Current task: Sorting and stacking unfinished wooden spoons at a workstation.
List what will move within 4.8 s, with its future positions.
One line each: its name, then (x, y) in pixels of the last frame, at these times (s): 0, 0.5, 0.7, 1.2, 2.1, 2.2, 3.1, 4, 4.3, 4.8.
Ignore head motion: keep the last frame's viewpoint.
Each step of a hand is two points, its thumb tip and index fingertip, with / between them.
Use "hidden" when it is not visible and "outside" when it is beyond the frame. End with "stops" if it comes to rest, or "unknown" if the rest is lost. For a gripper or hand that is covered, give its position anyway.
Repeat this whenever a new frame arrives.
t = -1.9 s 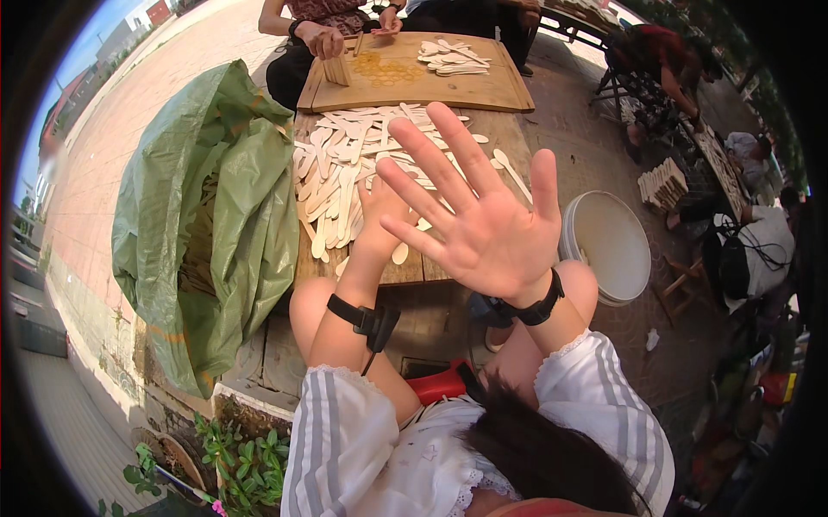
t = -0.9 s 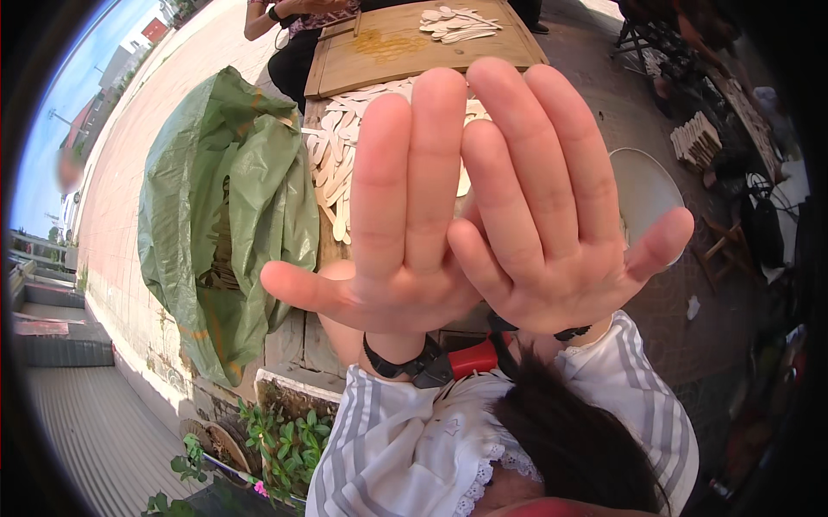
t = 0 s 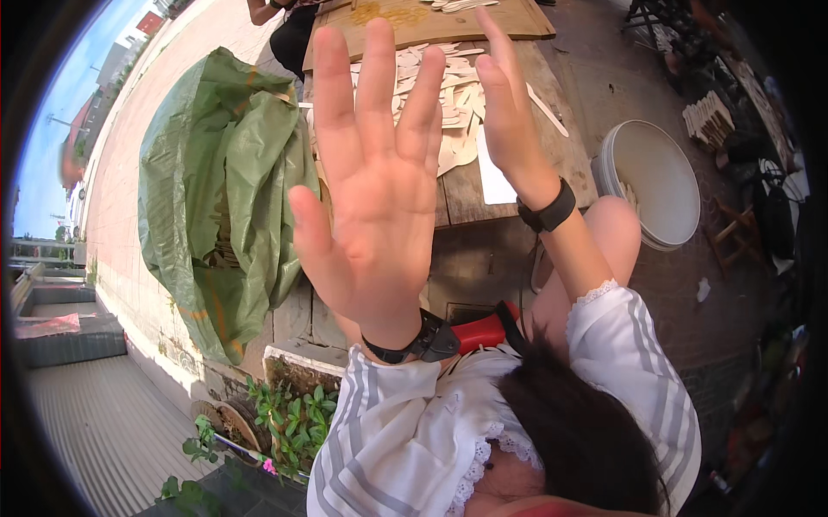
bunch of wooden spoons: hidden hidden hidden hidden (523, 109) (507, 113) (681, 139) (547, 98) (528, 144) (475, 170)
wooden spoon: (546, 110) (546, 110) (546, 110) (546, 110) (546, 110) (546, 110) (546, 110) (519, 107) (467, 157) (463, 157)
left hand: (281, 161)/(375, 39) (210, 220)/(273, 53) (387, 131)/(400, 122) (415, 188)/(411, 180) (452, 146)/(448, 130) (448, 144)/(443, 128) (440, 136)/(437, 117) (422, 124)/(422, 106) (446, 124)/(457, 106) (476, 156)/(510, 151)
right hand: (484, 56)/(463, 13) (545, 42)/(539, 28) (543, 104)/(534, 82) (527, 113)/(520, 103) (517, 122)/(520, 124) (509, 135)/(517, 134) (673, 144)/(670, 147) (543, 108)/(554, 107) (522, 145)/(523, 162) (460, 184)/(476, 206)

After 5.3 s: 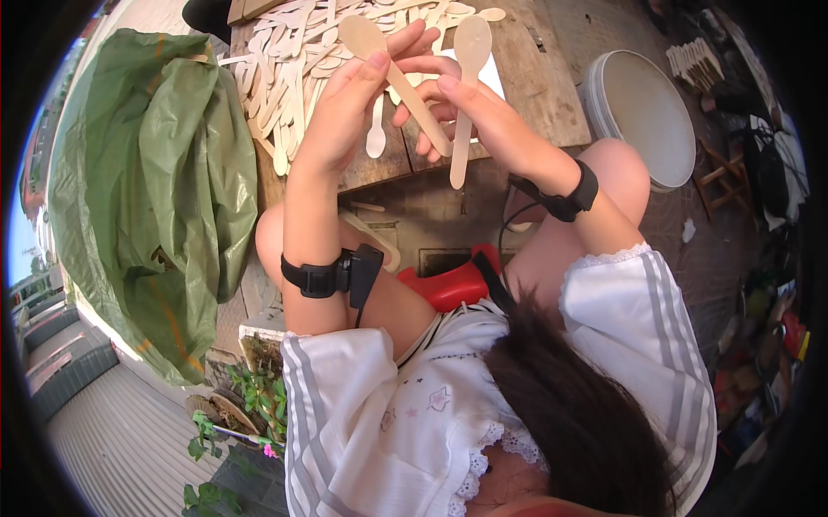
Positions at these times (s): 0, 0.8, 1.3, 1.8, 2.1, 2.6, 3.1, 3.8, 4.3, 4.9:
bunch of wooden spoons: (466, 93) (440, 110) (422, 106) (495, 57) (486, 52) (496, 49) (465, 86) (422, 143) (471, 79) (489, 59)
wooden spoon: hidden hidden hidden (341, 149) (346, 139) (353, 123) (381, 90) (422, 145) hidden hidden
pair of wooden spoons: hidden hidden hidden hidden hidden hidden hidden hidden (338, 129) (321, 102)
left hand: (393, 52)/(426, 39) (438, 83)/(486, 96) (427, 70)/(479, 60) (364, 102)/(343, 111) (379, 143)/(353, 140) (365, 158)/(352, 159) (307, 85)/(308, 79) (398, 105)/(379, 66) (340, 152)/(313, 156) (306, 135)/(287, 140)
right hand: (443, 71)/(397, 85) (422, 107)/(440, 163) (405, 113)/(424, 159) (457, 67)/(492, 100) (451, 65)/(487, 99) (462, 56)/(496, 90) (472, 47)/(465, 74) (391, 155)/(441, 172) (435, 93)/(480, 121) (454, 71)/(497, 100)

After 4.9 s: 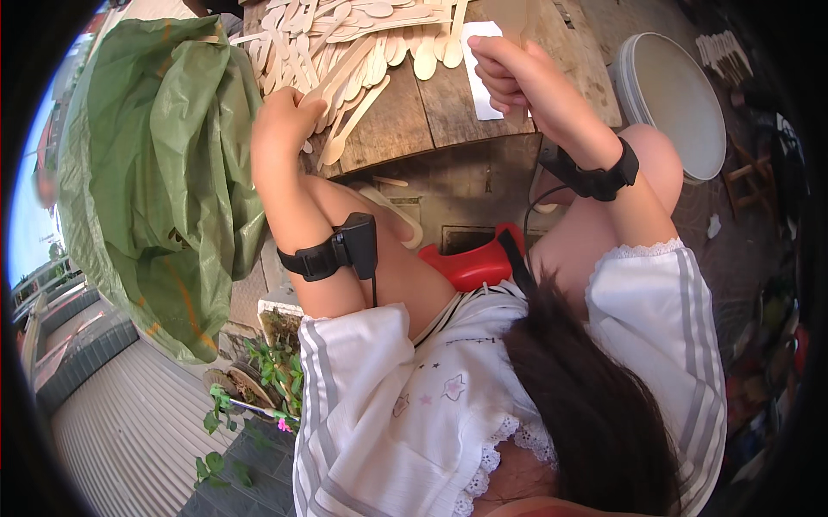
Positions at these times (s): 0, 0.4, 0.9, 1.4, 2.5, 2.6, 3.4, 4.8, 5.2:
bunch of wooden spoons: (512, 31) (481, 50) (440, 79) (463, 76) (477, 43) (474, 42) (431, 64) hidden (716, 81)
pair of wooden spoons: (336, 78) (372, 63) (431, 90) hidden hidden hidden hidden hidden hidden
wooden spoon: (354, 120) (354, 120) (354, 120) (354, 120) (388, 106) (387, 90) (410, 60) hidden hidden
left hand: (322, 111)/(302, 116) (313, 66)/(305, 64) (399, 83)/(406, 64) (494, 84)/(498, 22) (353, 125)/(348, 119) (357, 120)/(354, 113) (378, 61)/(360, 46) (448, 93)/(441, 70) (376, 67)/(376, 48)
right hand: (475, 43)/(522, 75) outside/(535, 27) (408, 95)/(428, 132) (422, 93)/(418, 105) (452, 49)/(466, 69) (450, 48)/(463, 63) (407, 87)/(441, 111) unknown

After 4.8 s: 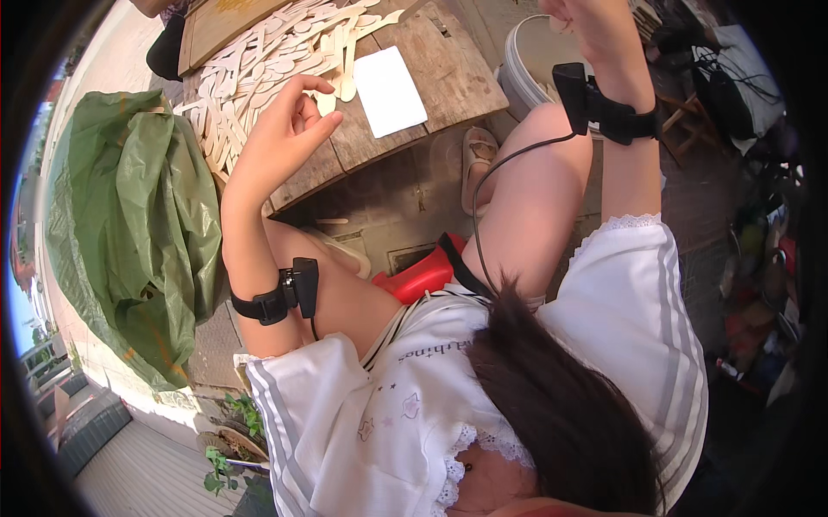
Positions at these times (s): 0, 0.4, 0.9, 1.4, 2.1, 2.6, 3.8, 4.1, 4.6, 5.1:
bunch of wooden spoons: hidden (600, 35) (384, 36) (378, 27) (330, 116) (373, 52) (350, 69) (377, 43) (388, 39) (405, 24)
pair of wooden spoons: hidden hidden hidden hidden hidden hidden (302, 73) (302, 73) (315, 79) (295, 109)
left hand: (333, 120)/(327, 103) (281, 114)/(281, 98) (296, 108)/(290, 99) (334, 109)/(311, 119) (302, 111)/(297, 106) (300, 104)/(290, 111) (296, 89)/(295, 89) (356, 105)/(345, 93) (344, 97)/(331, 86) (328, 111)/(324, 104)
right hand: outside (592, 45)/(594, 38) (364, 19)/(345, 36) (362, 46)/(360, 68) (318, 138)/(342, 140) (347, 66)/(368, 92) (332, 92)/(360, 105) (353, 55)/(376, 77) (359, 49)/(379, 76) (369, 36)/(390, 41)

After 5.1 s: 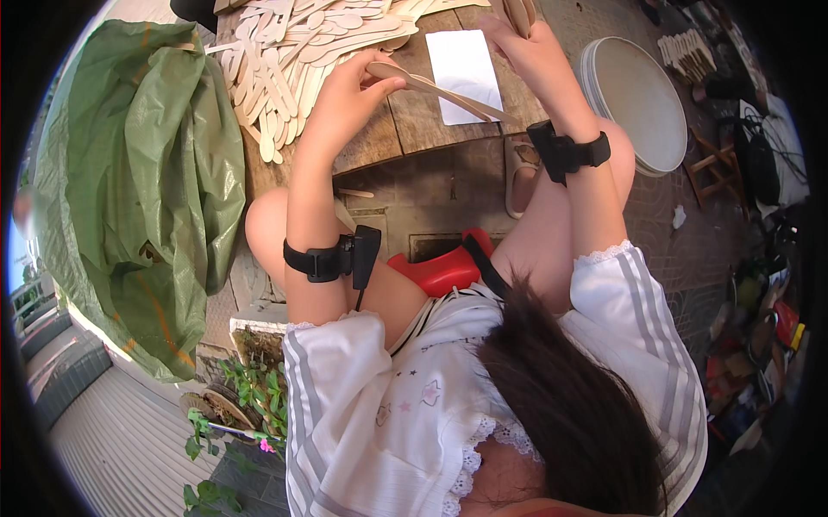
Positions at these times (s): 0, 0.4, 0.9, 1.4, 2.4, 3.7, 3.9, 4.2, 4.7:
bunch of wooden spoons: (520, 16) (419, 71) (399, 101) (410, 110) (401, 135) (445, 65) (444, 58) (439, 42) (464, 34)
pair of wooden spoons: (440, 92) (384, 71) hidden hidden hidden hidden hidden hidden hidden
wooden spoon: hidden hidden hidden hidden hidden hidden (254, 82) (345, 31) (421, 47)
left hand: (400, 83)/(395, 73) (371, 67)/(370, 46) (345, 61)/(428, 56) (409, 109)/(437, 102) (432, 103)/(424, 134) (287, 111)/(279, 120) (272, 115)/(266, 120) (353, 87)/(367, 84) (433, 112)/(452, 122)
right hand: (480, 16)/(494, 27) (403, 96)/(417, 114) (375, 127)/(383, 132) (377, 133)/(367, 115) (380, 139)/(382, 132) (401, 76)/(431, 102) (404, 67)/(432, 95) (408, 43)/(416, 71) (442, 29)/(397, 60)

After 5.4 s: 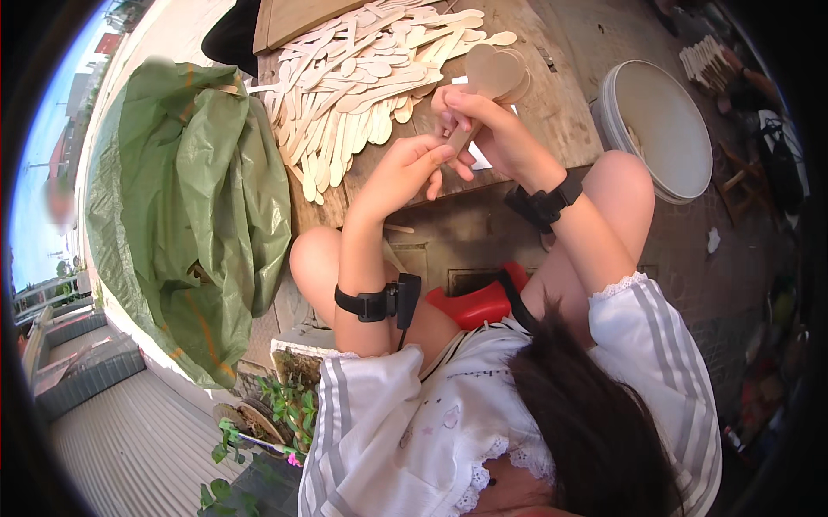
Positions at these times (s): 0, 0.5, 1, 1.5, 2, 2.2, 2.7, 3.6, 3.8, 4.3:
bunch of wooden spoons: (486, 93) (435, 128) (441, 133) (421, 121) (445, 143) (439, 126) (429, 142) (441, 149) (426, 153) (440, 145)
left hand: (454, 151)/(467, 163) (413, 119)/(440, 89) (336, 228)/(232, 93) unknown
right hand: (454, 95)/(475, 127) (415, 138)/(417, 137) (414, 140)/(435, 154) (406, 129)/(432, 144) (413, 153)/(441, 163) (409, 134)/(439, 147) (407, 152)/(435, 161) (417, 161)/(433, 162) (410, 163)/(423, 163) (409, 157)/(428, 160)

